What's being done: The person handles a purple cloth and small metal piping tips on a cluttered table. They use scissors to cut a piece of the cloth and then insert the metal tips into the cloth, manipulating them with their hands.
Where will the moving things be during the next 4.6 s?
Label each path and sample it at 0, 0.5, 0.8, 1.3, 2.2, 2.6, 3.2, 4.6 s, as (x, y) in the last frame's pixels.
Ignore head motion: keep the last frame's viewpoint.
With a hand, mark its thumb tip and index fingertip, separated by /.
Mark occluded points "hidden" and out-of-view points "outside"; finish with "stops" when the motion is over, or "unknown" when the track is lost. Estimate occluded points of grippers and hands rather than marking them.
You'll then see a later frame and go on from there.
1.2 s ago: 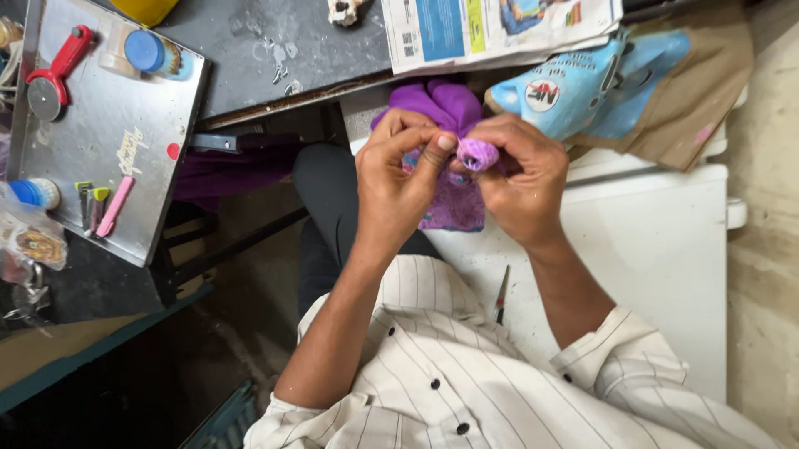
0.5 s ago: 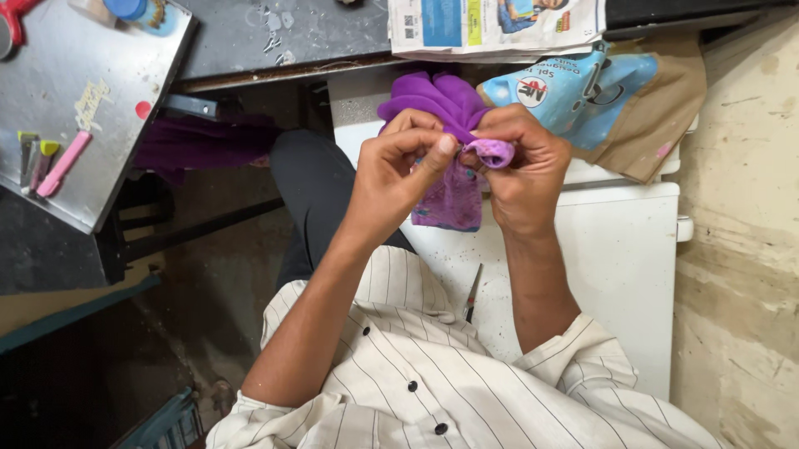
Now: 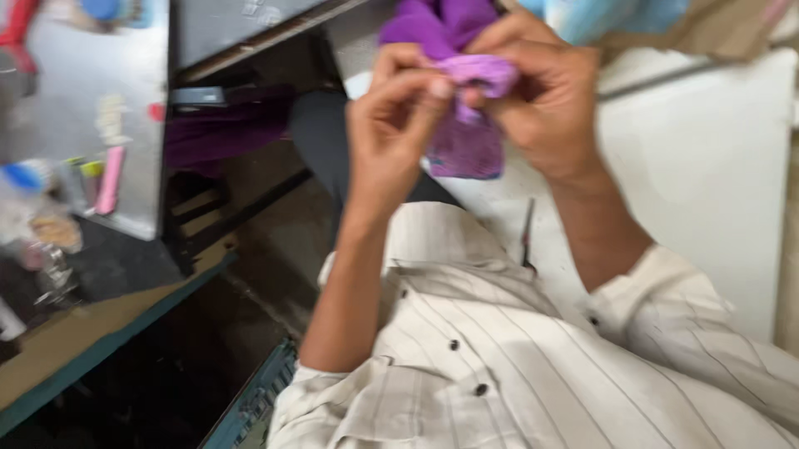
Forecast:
purple patterned cloth: (459, 87) (431, 110) (429, 116) (425, 115) (426, 113) (427, 115) (433, 130) (431, 113)
small metal piping tip: hidden (459, 106) (445, 100) (448, 99) (453, 97) (453, 95) (454, 92) (434, 84)
left hand: (447, 88)/(451, 93) (453, 108)/(457, 105) (450, 103)/(449, 95) (457, 114)/(448, 103) (450, 107)/(446, 96) (454, 100)/(454, 97) (439, 93)/(463, 97) (427, 92)/(428, 78)
right hand: (458, 86)/(458, 69) (464, 123)/(466, 85) (449, 115)/(466, 116) (481, 103)/(487, 101) (470, 100)/(474, 93) (466, 120)/(469, 89) (487, 104)/(483, 94) (444, 84)/(452, 79)

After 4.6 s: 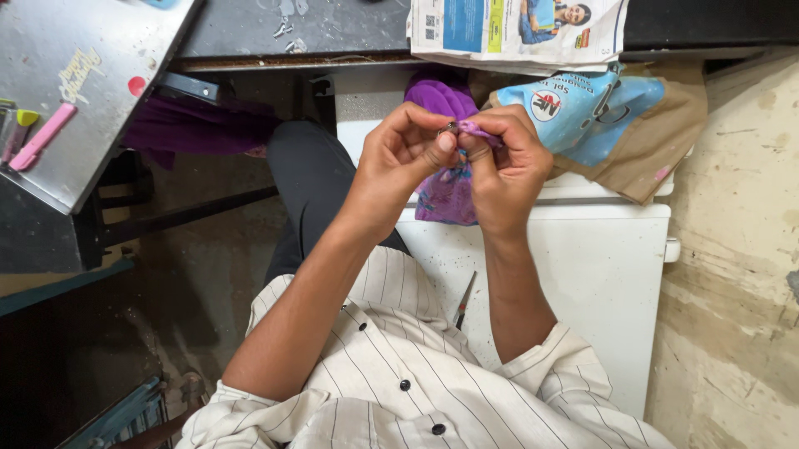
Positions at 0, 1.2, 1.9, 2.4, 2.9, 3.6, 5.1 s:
purple patterned cloth: (447, 152) (438, 149) (442, 143) (448, 146) (447, 147) (444, 144) (481, 152)
small metal piping tip: (453, 128) hidden hidden (456, 136) (457, 144) (459, 156) outside
left hand: (447, 133)/(448, 123) (444, 134)/(460, 137) (446, 134)/(461, 134) (445, 136)/(460, 135) (455, 149)/(459, 139) (471, 176)/(469, 139) outside
right hand: (462, 129)/(469, 126) (461, 140)/(459, 120) (460, 133)/(460, 116) (467, 132)/(469, 118) (464, 141)/(468, 126) (487, 140)/(489, 131) (518, 157)/(521, 143)

